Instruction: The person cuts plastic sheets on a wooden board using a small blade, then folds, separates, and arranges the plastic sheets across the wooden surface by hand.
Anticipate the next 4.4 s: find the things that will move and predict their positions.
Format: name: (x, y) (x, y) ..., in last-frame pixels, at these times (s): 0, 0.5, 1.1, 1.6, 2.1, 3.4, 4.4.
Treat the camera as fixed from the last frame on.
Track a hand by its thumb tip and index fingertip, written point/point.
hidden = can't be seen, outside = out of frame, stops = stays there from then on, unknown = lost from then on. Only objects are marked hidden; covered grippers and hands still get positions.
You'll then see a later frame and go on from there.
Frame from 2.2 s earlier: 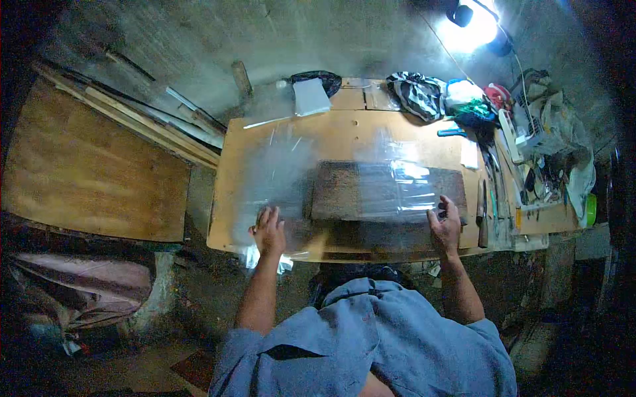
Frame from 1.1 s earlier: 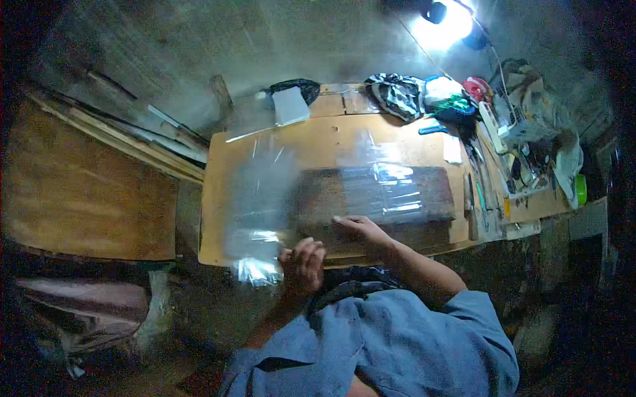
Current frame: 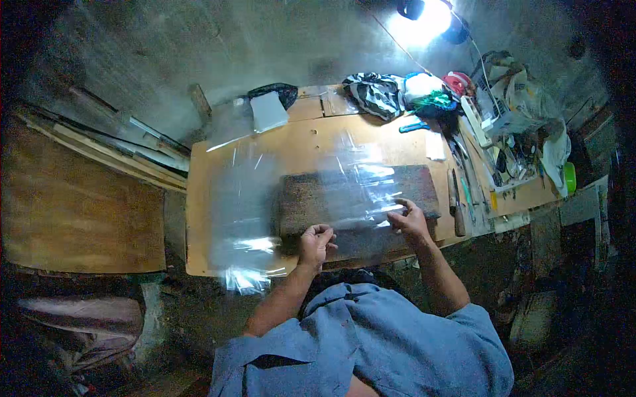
clear plastic sheet: hidden hidden hidden hidden hidden (287, 223) (362, 223)
left hand: (331, 228)/(329, 227) (333, 212)/(322, 193) (334, 216)/(322, 194) (331, 223)/(322, 204) (259, 243)/(245, 228) (280, 253)/(278, 247) (318, 224)/(331, 221)
right hand: (388, 213)/(395, 201) (395, 199)/(400, 185) (394, 200)/(397, 185) (397, 210)/(400, 198) (403, 212)/(407, 201) (329, 218)/(317, 234) (395, 183)/(391, 183)

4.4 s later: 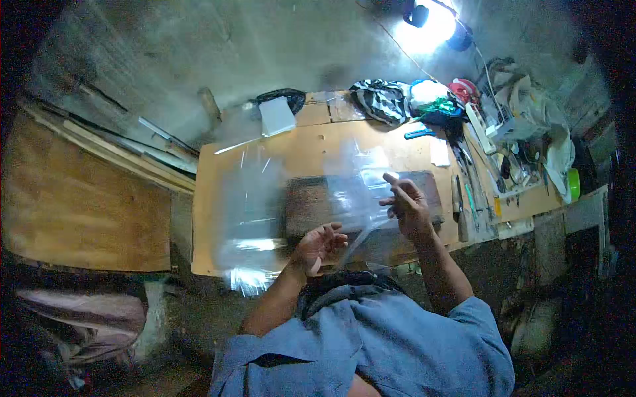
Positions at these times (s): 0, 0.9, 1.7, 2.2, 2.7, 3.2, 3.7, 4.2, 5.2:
clear plastic sheet: (366, 226) (380, 205) (376, 218) (383, 214) (371, 210) (364, 207) (365, 207) hidden hidden
left hand: (323, 227)/(336, 224) (357, 226)/(385, 234) (350, 213)/(358, 213) (357, 211)/(370, 204) (338, 187)/(326, 174) (340, 224)/(323, 201) (258, 237)/(243, 225) (249, 233)/(247, 232) (236, 227)/(233, 224)
right hand: (398, 187)/(394, 187) (411, 184)/(408, 186) (403, 197)/(397, 184) (412, 197)/(399, 166) (401, 203)/(407, 184) (393, 207)/(408, 185) (399, 210)/(413, 188) (388, 206)/(399, 187) (355, 215)/(358, 206)

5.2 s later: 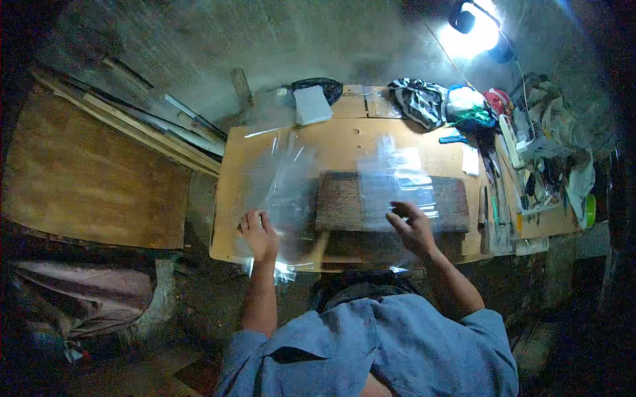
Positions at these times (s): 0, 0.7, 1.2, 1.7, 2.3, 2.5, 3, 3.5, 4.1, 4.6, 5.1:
clear plastic sheet: (286, 194) (347, 216) (394, 222) (402, 213) (408, 202) (416, 195) (400, 195) (400, 196) (395, 207) (398, 207) hidden
left hand: (265, 216)/(262, 212) (357, 269)/(358, 262) (361, 225)/(370, 220) (378, 193)/(379, 190) (376, 173)/(384, 176) (367, 159)/(378, 164) (377, 178)/(364, 165) (373, 176)/(356, 152) (371, 211)/(354, 188) (314, 225)/(303, 203) (278, 227)/(273, 221)
right hand: (390, 216)/(394, 207) (366, 228)/(361, 229) (430, 214)/(421, 207) (430, 208)/(430, 194) (449, 177)/(440, 175) (466, 167)/(457, 166) (427, 201)/(427, 189) (431, 186)/(438, 172) (422, 215)/(434, 201) (426, 223)/(442, 202) (433, 217)/(445, 202)

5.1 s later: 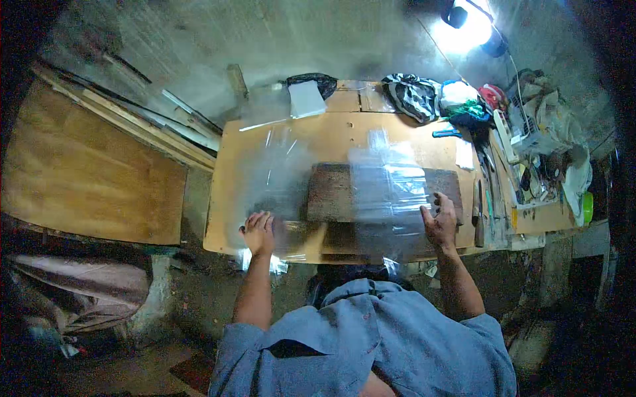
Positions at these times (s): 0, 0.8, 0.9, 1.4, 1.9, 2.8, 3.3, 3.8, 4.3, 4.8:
clear plastic sheet: hidden hidden hidden (279, 188) (274, 184) (272, 192) (307, 169) (377, 196) (389, 194) (390, 194)
left hand: (270, 218)/(266, 212) (270, 209)/(264, 204) (271, 208)/(262, 201) (262, 202)/(259, 203) (243, 214)/(240, 211) (259, 222)/(253, 213) (260, 208)/(250, 193) (348, 184)/(350, 180) (362, 222)/(352, 210) (276, 219)/(262, 206)
right hand: (425, 208)/(437, 193) (419, 205)/(431, 192) (419, 204)/(429, 190) (408, 202)/(416, 188) (348, 212)/(353, 203) (302, 180)/(305, 182) (323, 148)/(317, 134) (417, 168)/(416, 157) (413, 215)/(426, 201) (424, 215)/(440, 198)

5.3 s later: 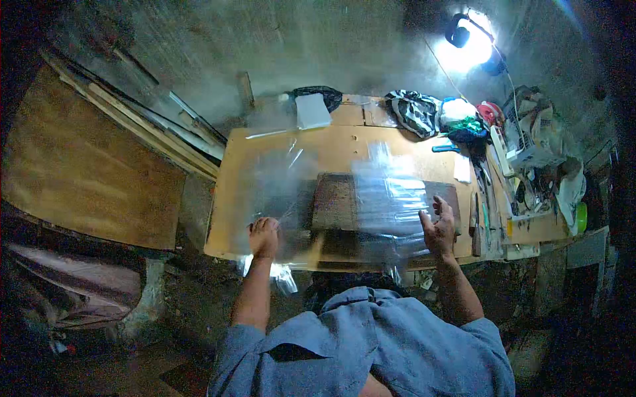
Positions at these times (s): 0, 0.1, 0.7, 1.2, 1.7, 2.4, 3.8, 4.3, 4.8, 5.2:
clear plastic sheet: (283, 198) (283, 198) (284, 196) (323, 218) (381, 189) (393, 204) (390, 204) hidden hidden hidden
clear plastic sheet: hidden hidden hidden hidden hidden hidden (283, 195) (315, 210) (371, 199) (414, 192)
left hand: (276, 224)/(274, 221) (275, 222)/(274, 220) (287, 229)/(286, 220) (328, 263)/(333, 254) (329, 222)/(328, 210) (367, 229)/(364, 225) (266, 208)/(264, 206) (302, 240)/(300, 236) (327, 226)/(327, 203) (374, 211)/(383, 201)
right hand: (423, 213)/(437, 197) (422, 211)/(434, 195) (343, 205)/(339, 208) (337, 220)/(335, 227) (410, 180)/(403, 182) (418, 222)/(424, 215) (420, 203)/(428, 197) (349, 207)/(337, 216) (395, 202)/(384, 201) (446, 174)/(434, 172)

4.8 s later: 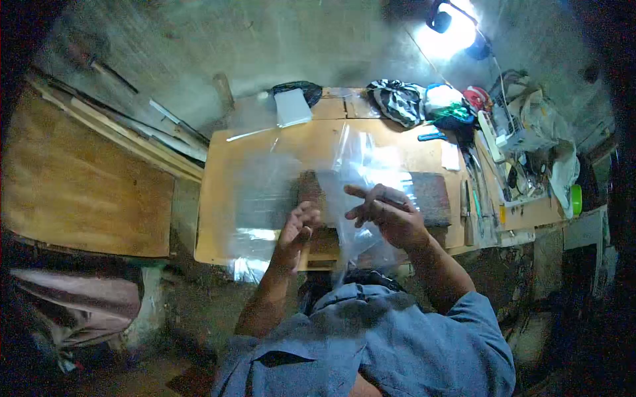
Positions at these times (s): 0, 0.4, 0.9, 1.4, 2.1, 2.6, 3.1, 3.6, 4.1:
clear plastic sheet: (350, 198) (396, 188) (380, 200) (378, 198) hidden hidden hidden hidden hidden
stack of clear plastic sheets: (376, 198) (376, 198) (376, 198) (376, 198) (376, 198) (379, 201) (361, 212) (355, 225) (350, 231)
left hand: (307, 228)/(308, 203) (355, 210)/(366, 198) (349, 171)/(350, 172) (346, 196)/(337, 187) (348, 238)/(336, 234) (358, 229)/(356, 233) (337, 254)/(334, 256) (325, 271)/(328, 251) (314, 273)/(317, 254)
right hand: (375, 200)/(363, 200) (429, 167)/(417, 166) (402, 195)/(398, 184) (412, 196)/(416, 190) (417, 211)/(428, 203) (417, 230)/(430, 227) (411, 227)/(398, 232) (387, 231)/(378, 228) (392, 229)/(391, 219)

